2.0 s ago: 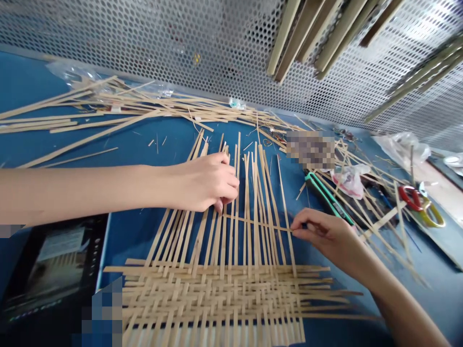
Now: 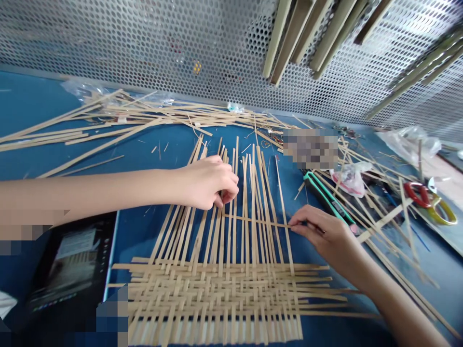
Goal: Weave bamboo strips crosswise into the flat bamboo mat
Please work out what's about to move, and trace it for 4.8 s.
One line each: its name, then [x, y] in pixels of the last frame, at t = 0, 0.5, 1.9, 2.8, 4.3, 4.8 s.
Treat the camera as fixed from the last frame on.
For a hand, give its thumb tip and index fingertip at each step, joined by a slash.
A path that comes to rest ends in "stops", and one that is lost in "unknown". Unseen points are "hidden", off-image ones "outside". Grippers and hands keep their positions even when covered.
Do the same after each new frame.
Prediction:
partly woven bamboo mat: [221, 272] [220, 270] [216, 270] [210, 270] stops
left hand: [221, 200]/[219, 205] [219, 202]/[220, 204] [215, 196]/[221, 197] [227, 195]/[221, 199] [210, 206]/[218, 210] [218, 197]/[216, 207]
right hand: [292, 224]/[291, 231] [289, 224]/[290, 231] [226, 215]/[218, 213] [208, 257]/[210, 242] [210, 258]/[213, 252] [211, 259]/[214, 251]

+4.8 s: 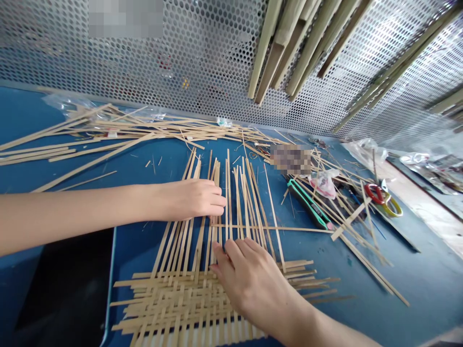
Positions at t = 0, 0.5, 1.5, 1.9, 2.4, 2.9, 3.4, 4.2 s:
left hand: [216, 207]/[214, 217] [217, 208]/[214, 214] [216, 207]/[212, 216] [219, 209]/[214, 214] [217, 205]/[207, 213] [218, 203]/[211, 211] [217, 201]/[212, 214] [205, 206]/[216, 215]
right hand: [214, 265]/[215, 258] [216, 266]/[216, 265] [217, 261]/[213, 257] [258, 226]/[265, 222] [263, 226]/[269, 230] [263, 225]/[268, 224] [298, 232]/[301, 235] [291, 221]/[294, 226]

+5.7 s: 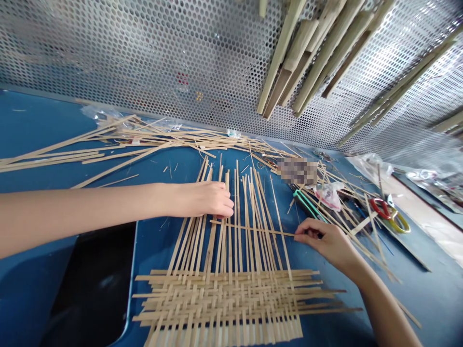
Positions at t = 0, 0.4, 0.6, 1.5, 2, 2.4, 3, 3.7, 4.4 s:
left hand: [225, 208]/[216, 219] [212, 204]/[214, 219] [210, 201]/[215, 218] [218, 202]/[217, 204] [219, 209]/[217, 201] [218, 208]/[216, 199] [220, 207]/[218, 212] [211, 207]/[205, 216] [209, 214]/[202, 219]

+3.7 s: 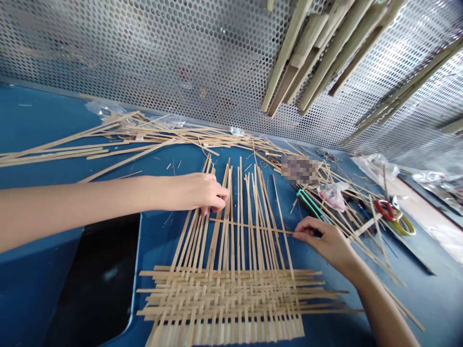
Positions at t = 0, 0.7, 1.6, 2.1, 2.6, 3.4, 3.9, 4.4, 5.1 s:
left hand: [213, 204]/[208, 213] [212, 211]/[205, 216] [211, 206]/[207, 216] [209, 204]/[206, 214] [207, 203]/[206, 214] [195, 196]/[202, 211] [188, 200]/[199, 211] [196, 205]/[201, 205] [200, 201]/[201, 213]
right hand: [291, 230]/[296, 236] [293, 232]/[298, 238] [290, 232]/[294, 237] [291, 234]/[292, 234] [288, 232]/[288, 233] stops

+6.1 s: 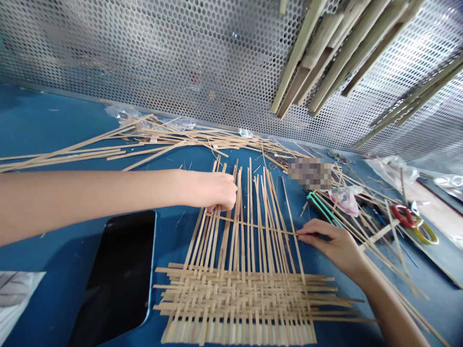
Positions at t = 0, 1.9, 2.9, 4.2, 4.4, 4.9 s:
thin bamboo strip: [268, 228] [266, 228] [263, 227] [248, 225] stops
left hand: [218, 201]/[217, 207] [207, 206]/[207, 210] [207, 220]/[201, 211] [205, 220]/[196, 213] stops
right hand: [298, 235]/[297, 236] [298, 235]/[296, 235] [298, 237]/[300, 233] [299, 236]/[296, 236] [303, 232]/[300, 226] [238, 234]/[241, 223]

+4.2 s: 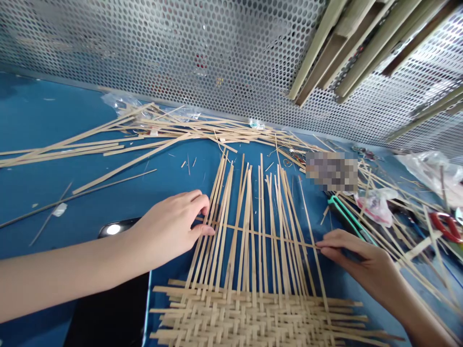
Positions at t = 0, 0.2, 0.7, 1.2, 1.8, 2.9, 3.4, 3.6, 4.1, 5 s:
thin bamboo strip: [260, 234] [261, 234] [258, 233] [255, 240] [255, 243] [258, 281] [263, 278] [262, 285] [266, 289] [263, 283]
partly woven bamboo mat: [247, 291] [247, 291] [247, 291] [247, 291] [248, 295] [252, 307] [257, 299] [255, 298] [261, 300] [260, 292]
left hand: [211, 227]/[200, 220] [212, 228]/[200, 221] [212, 227]/[199, 220] [212, 230]/[195, 235] [221, 252]/[211, 246] [238, 315]/[230, 281] outside/[242, 287] [252, 346]/[244, 294] outside/[271, 303] [292, 331]/[287, 295]
right hand: [321, 251]/[316, 249] [328, 249]/[323, 239] [249, 247]/[252, 233] [253, 249]/[255, 246] [267, 255]/[270, 250] [265, 299]/[274, 297] outside/[267, 278] [248, 346]/[266, 282] [317, 304]/[319, 292] [312, 314]/[325, 309]

